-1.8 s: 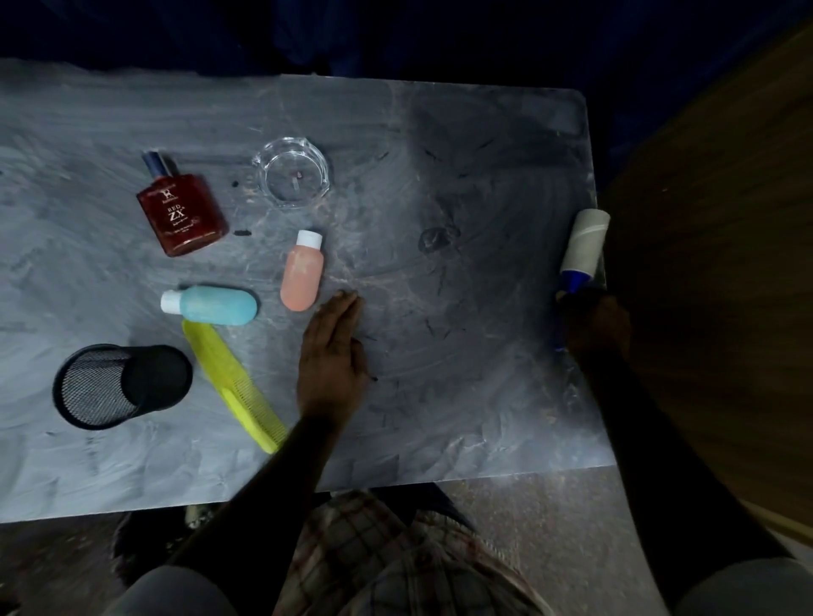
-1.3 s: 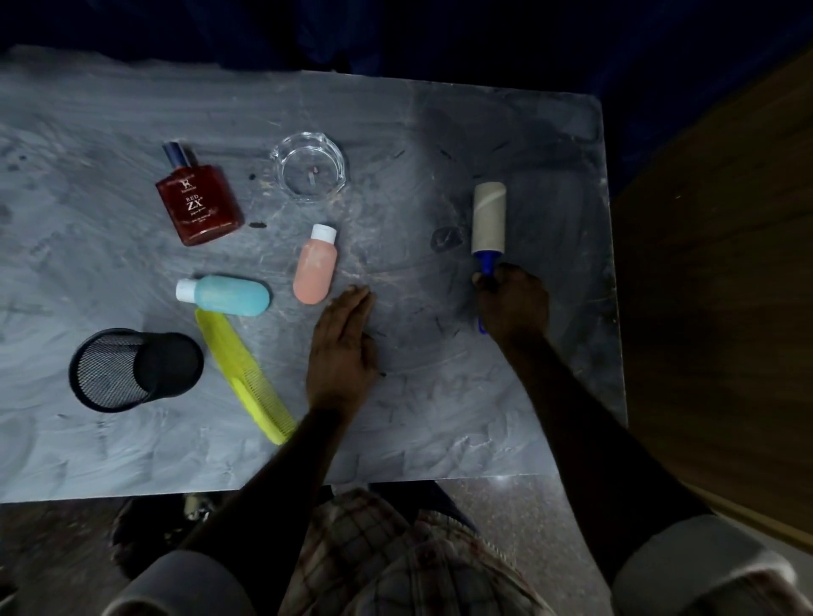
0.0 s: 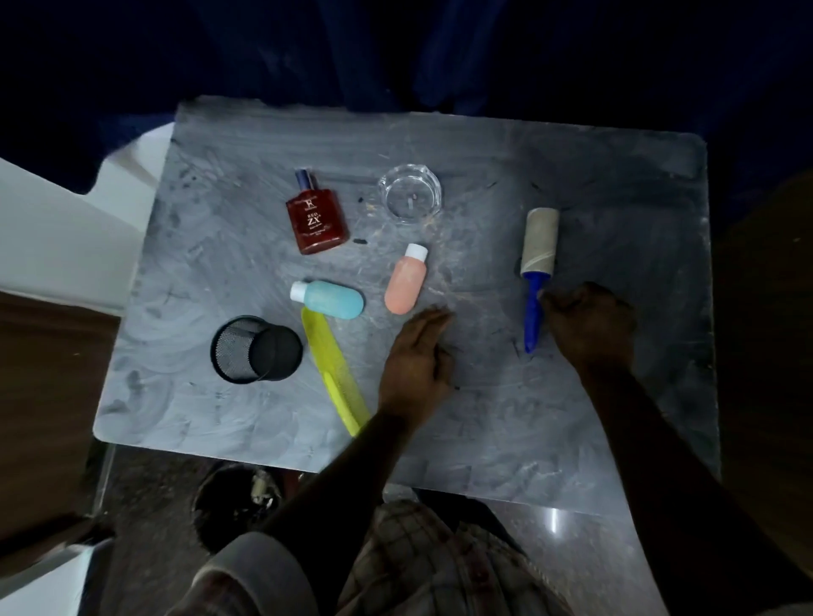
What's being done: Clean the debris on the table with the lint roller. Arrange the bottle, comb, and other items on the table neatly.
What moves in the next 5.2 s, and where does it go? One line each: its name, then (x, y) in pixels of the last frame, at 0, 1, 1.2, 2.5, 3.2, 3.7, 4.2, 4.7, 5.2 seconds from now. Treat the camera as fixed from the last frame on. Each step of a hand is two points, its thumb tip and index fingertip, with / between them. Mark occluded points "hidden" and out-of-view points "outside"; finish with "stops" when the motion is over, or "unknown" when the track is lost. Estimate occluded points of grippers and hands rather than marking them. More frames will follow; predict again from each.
clear glass ashtray: (409, 193) (405, 191) (413, 193) (232, 180) (231, 182) (232, 181) (225, 180) stops
red perfume bottle: (315, 218) (315, 218) (315, 218) (388, 197) (401, 205) stops
black mesh pen holder: (255, 351) (255, 351) (255, 351) (255, 351) (255, 351) (255, 351) (255, 351) (211, 253) (213, 240)
left hand: (436, 353)/(447, 315) (376, 190)/(373, 174) (379, 182)/(373, 165) (216, 178)/(209, 176) (222, 188)/(217, 180) (223, 190)/(217, 184) (220, 334)/(228, 300) (207, 287)/(185, 228) (209, 271)/(191, 220)
right hand: (543, 289)/(567, 308) (436, 203)/(451, 210) (425, 195)/(444, 192) (362, 192)/(405, 163) (382, 190)/(425, 170) (312, 264)/(326, 227) (268, 383)/(282, 320) (212, 287)/(232, 229) (251, 243)/(241, 206)

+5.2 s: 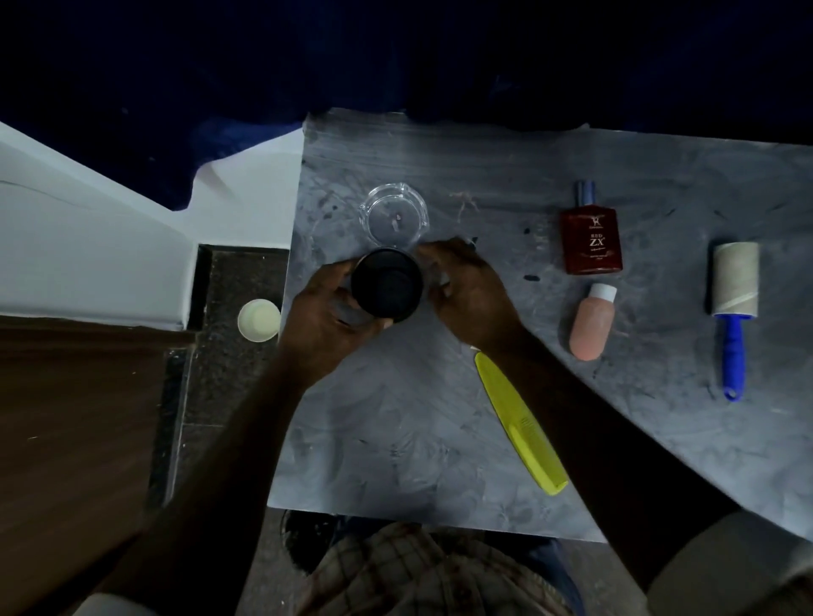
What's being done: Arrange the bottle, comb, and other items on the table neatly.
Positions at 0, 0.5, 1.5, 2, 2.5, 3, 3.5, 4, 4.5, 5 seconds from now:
clear glass ashtray: (394, 215) (393, 202) (417, 209) stops
red perfume bottle: (591, 236) (591, 236) (544, 214) (517, 202) (483, 185) stops
light blue bottle with white cap: (509, 345) (509, 345) (509, 345) (509, 345) (509, 345) (509, 345) (509, 345) (509, 345) (509, 345) (533, 340)
left hand: (388, 322)/(364, 264) (395, 319)/(360, 261) (372, 335)/(339, 266) (362, 196)/(374, 179) (459, 194)/(464, 165) (452, 194)/(454, 170) (452, 192)/(452, 170) (456, 194)/(455, 170) (440, 188)/(456, 172) (520, 350)/(523, 317)
right hand: (439, 291)/(421, 247) (418, 239)/(414, 231) unknown

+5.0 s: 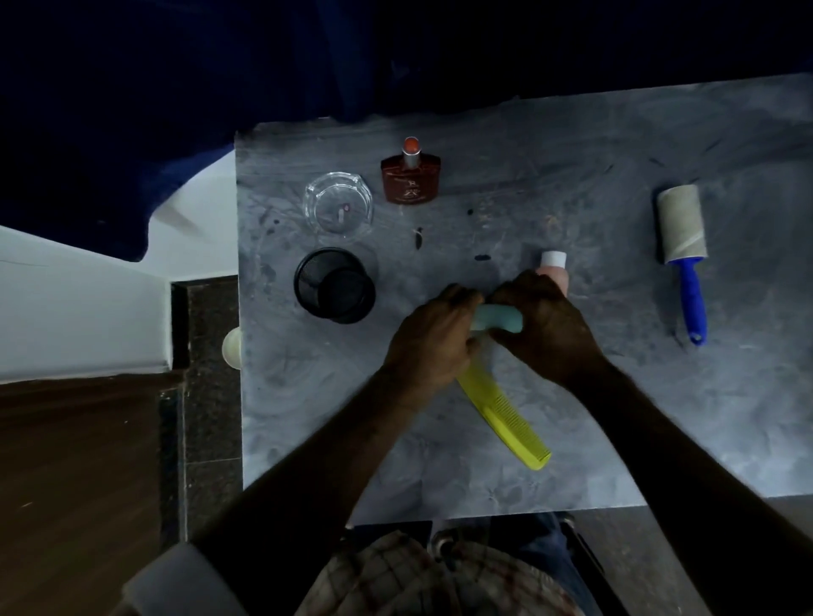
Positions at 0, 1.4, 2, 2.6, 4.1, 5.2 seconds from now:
light blue bottle with white cap: (494, 319) (415, 222) (415, 222) (415, 222) (415, 222) (422, 240)
pink bottle with white cap: (553, 274) (553, 274) (550, 284) (434, 270) (420, 274) (425, 276)
left hand: (477, 331)/(476, 297) (416, 245)/(388, 210) (544, 317)/(530, 288) (436, 323)/(399, 281) (436, 314)/(392, 278) (439, 276)/(416, 267)
right hand: (491, 331)/(490, 306) (430, 231)/(429, 201) (544, 304)/(575, 301) (439, 275)/(443, 252) (428, 236)/(432, 193) (424, 251)/(423, 224)

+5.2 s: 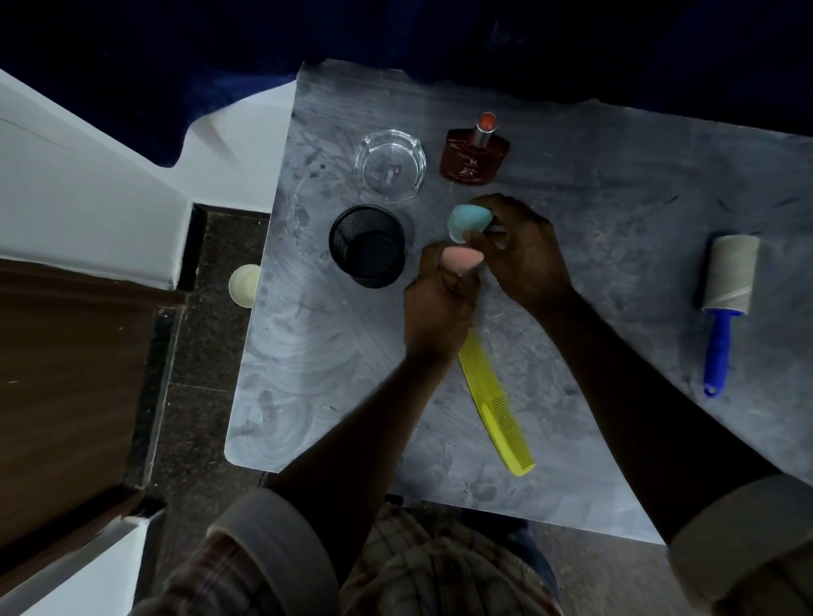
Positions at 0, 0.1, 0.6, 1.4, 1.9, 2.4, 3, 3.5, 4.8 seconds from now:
yellow comb: (493, 403) (493, 403) (493, 403) (493, 403) (483, 379) (513, 304) (509, 245) (505, 241) (501, 246)
left hand: (476, 263)/(453, 248) (471, 264)/(453, 251) (465, 276)/(448, 262) (465, 317)/(424, 266) (455, 387)/(465, 376) (501, 373)/(510, 338) (530, 353)/(511, 298) (524, 354)/(502, 298) (667, 378)/(643, 329)
right hand: (467, 234)/(473, 206) (469, 232)/(472, 204) (461, 226)/(464, 196) (508, 244)/(518, 213) (468, 389)/(502, 371) (533, 293)/(537, 293) (532, 234)/(538, 208) (531, 221)/(527, 198) (699, 340)/(712, 354)

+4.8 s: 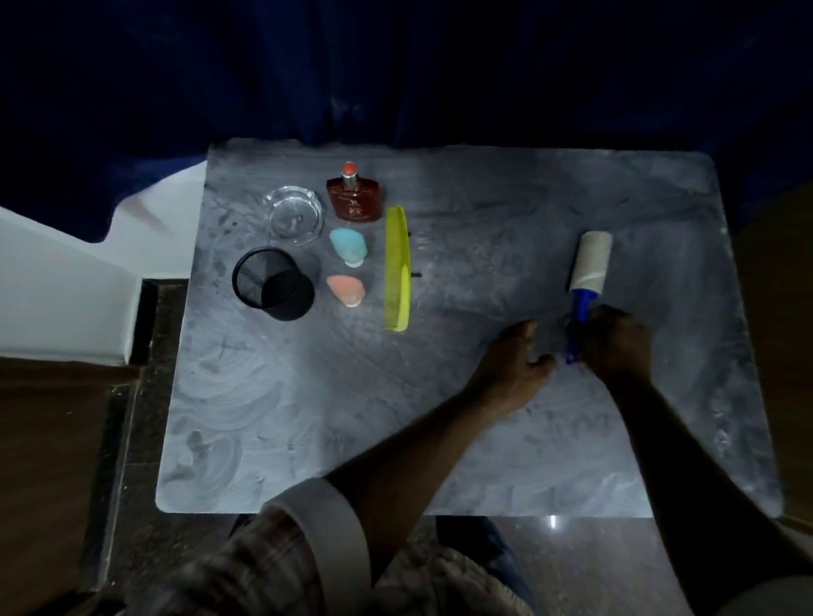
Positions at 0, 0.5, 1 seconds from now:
lint roller with blue handle: (586, 287) (433, 264) (425, 275)
left hand: (545, 359)/(524, 322) (438, 345)/(429, 311) (431, 350)/(422, 316)
right hand: (568, 323)/(583, 333) (431, 306)/(438, 310) (416, 301)/(448, 307)

